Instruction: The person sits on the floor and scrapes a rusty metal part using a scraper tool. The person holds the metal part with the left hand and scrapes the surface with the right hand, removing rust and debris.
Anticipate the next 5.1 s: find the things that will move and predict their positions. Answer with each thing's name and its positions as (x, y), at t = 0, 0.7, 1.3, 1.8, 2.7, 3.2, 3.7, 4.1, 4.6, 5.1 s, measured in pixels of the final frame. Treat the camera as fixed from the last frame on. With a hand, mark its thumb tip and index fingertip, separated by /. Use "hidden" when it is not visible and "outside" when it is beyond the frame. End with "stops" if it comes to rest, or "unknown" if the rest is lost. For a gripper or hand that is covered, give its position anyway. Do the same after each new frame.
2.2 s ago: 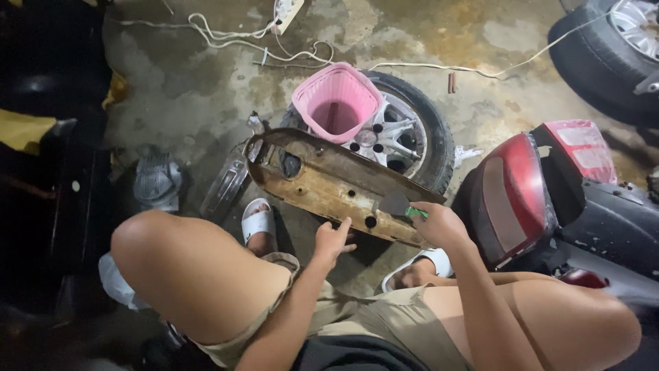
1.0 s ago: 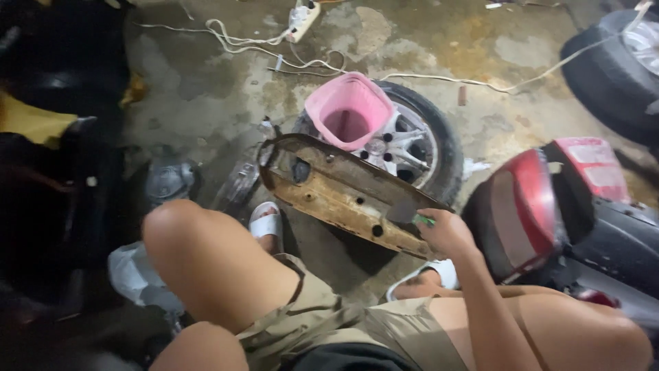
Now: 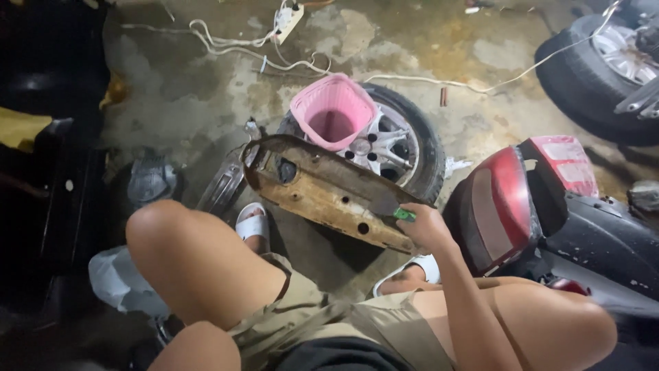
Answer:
long rusty metal cover: (345, 198) (345, 198) (347, 201) (350, 202) (351, 205) (367, 209) (367, 206) stops
green-handled scraper: (395, 210) (393, 212) (394, 214) (398, 212) (396, 213) (391, 212) (385, 206) (381, 201) (379, 208) (376, 206)
left hand: outside (319, 223)/(296, 231) (321, 217)/(303, 225) (331, 220)/(320, 228) (342, 224)/(336, 232) (370, 226)/(363, 237) (364, 224)/(362, 237) (350, 226)/(345, 239) (347, 218)/(364, 226) (335, 211)/(342, 225)
right hand: (395, 227)/(397, 208) (398, 224)/(399, 211) (396, 227)/(400, 212) (400, 226)/(402, 211) (399, 224)/(398, 213) (392, 217)/(395, 210) (386, 214)/(386, 216) (381, 207)/(388, 204) (383, 213)/(384, 207) (378, 216)/(375, 205)

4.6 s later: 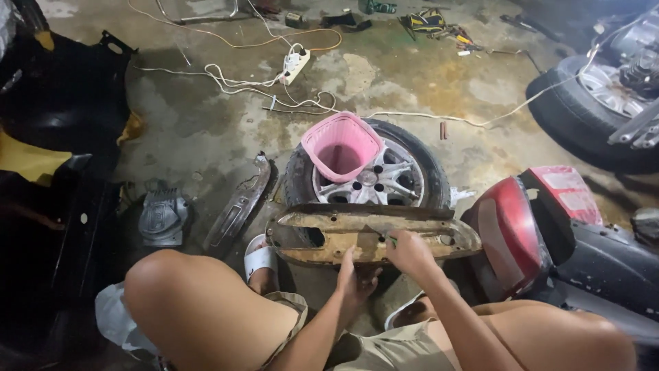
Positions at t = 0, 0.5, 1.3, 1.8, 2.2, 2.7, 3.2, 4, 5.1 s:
green-handled scraper: (385, 236) (382, 235) (376, 228) (374, 227) (373, 228) (374, 227) (373, 225) (367, 230) (370, 232)
left hand: (355, 246)/(371, 254) (342, 240)/(349, 254) (355, 247)/(361, 253) (359, 249)/(371, 257) (362, 253)/(371, 258) (354, 247)/(358, 251) (335, 246)/(341, 249) (348, 244)/(335, 261) (345, 247)/(346, 257)
right hand: (390, 241)/(390, 235) (384, 244)/(381, 233) (378, 241)/(376, 234) (377, 235)/(376, 232) (375, 238)/(377, 234) (375, 236)/(373, 232) (375, 237)/(373, 228) (366, 243)/(368, 235) (368, 240)/(370, 231)

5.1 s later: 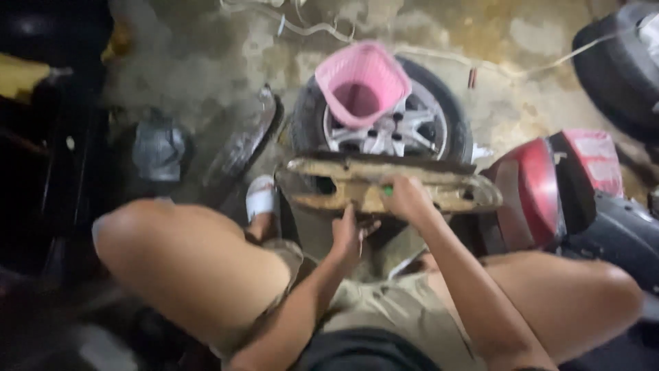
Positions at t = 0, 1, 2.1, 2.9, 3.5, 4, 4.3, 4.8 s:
green-handled scraper: (383, 185) (374, 181) (375, 174) (384, 175) (385, 177) (387, 177) (383, 178) (394, 180)
left hand: (357, 200)/(356, 209) (364, 198)/(351, 218) (364, 203)/(364, 212) (368, 205)/(372, 212) (368, 206)/(372, 215) (368, 204)/(375, 213) (365, 203)/(371, 212) (362, 203)/(366, 211)
right hand: (380, 194)/(383, 185) (370, 194)/(372, 191) (376, 189)/(382, 189) (386, 191)/(391, 193) (385, 190)/(392, 189) (385, 188)/(394, 189) (386, 193)/(388, 192) (399, 190)/(403, 181)

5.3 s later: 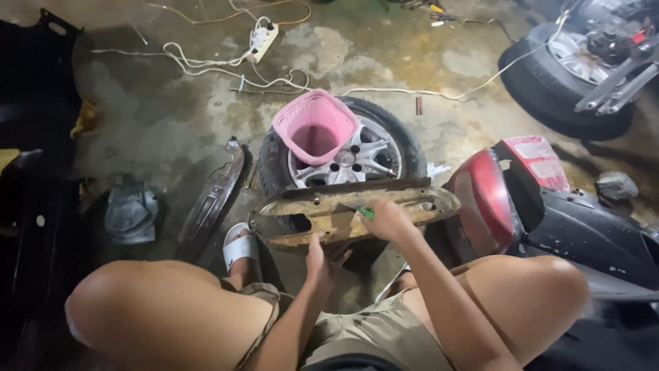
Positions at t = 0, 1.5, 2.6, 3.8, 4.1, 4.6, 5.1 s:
green-handled scraper: (359, 209) (338, 217) (335, 215) stops
right hand: (362, 218)/(366, 208) (342, 229)/(343, 218) (341, 223)/(341, 216) (345, 223)/(345, 214) stops

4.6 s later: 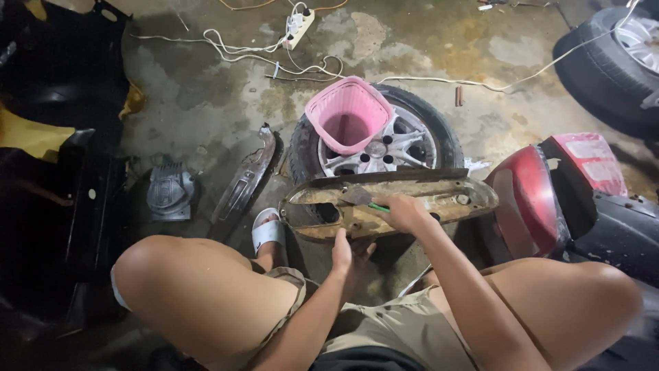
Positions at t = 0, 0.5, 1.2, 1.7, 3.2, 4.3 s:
green-handled scraper: (368, 203) (366, 202) (368, 204) (383, 209) (390, 207) (398, 201)
right hand: (374, 211)/(375, 204) (376, 211)/(372, 201) (377, 211)/(375, 204) (396, 219)/(391, 207) (394, 216)/(392, 208) (398, 204)/(398, 198)

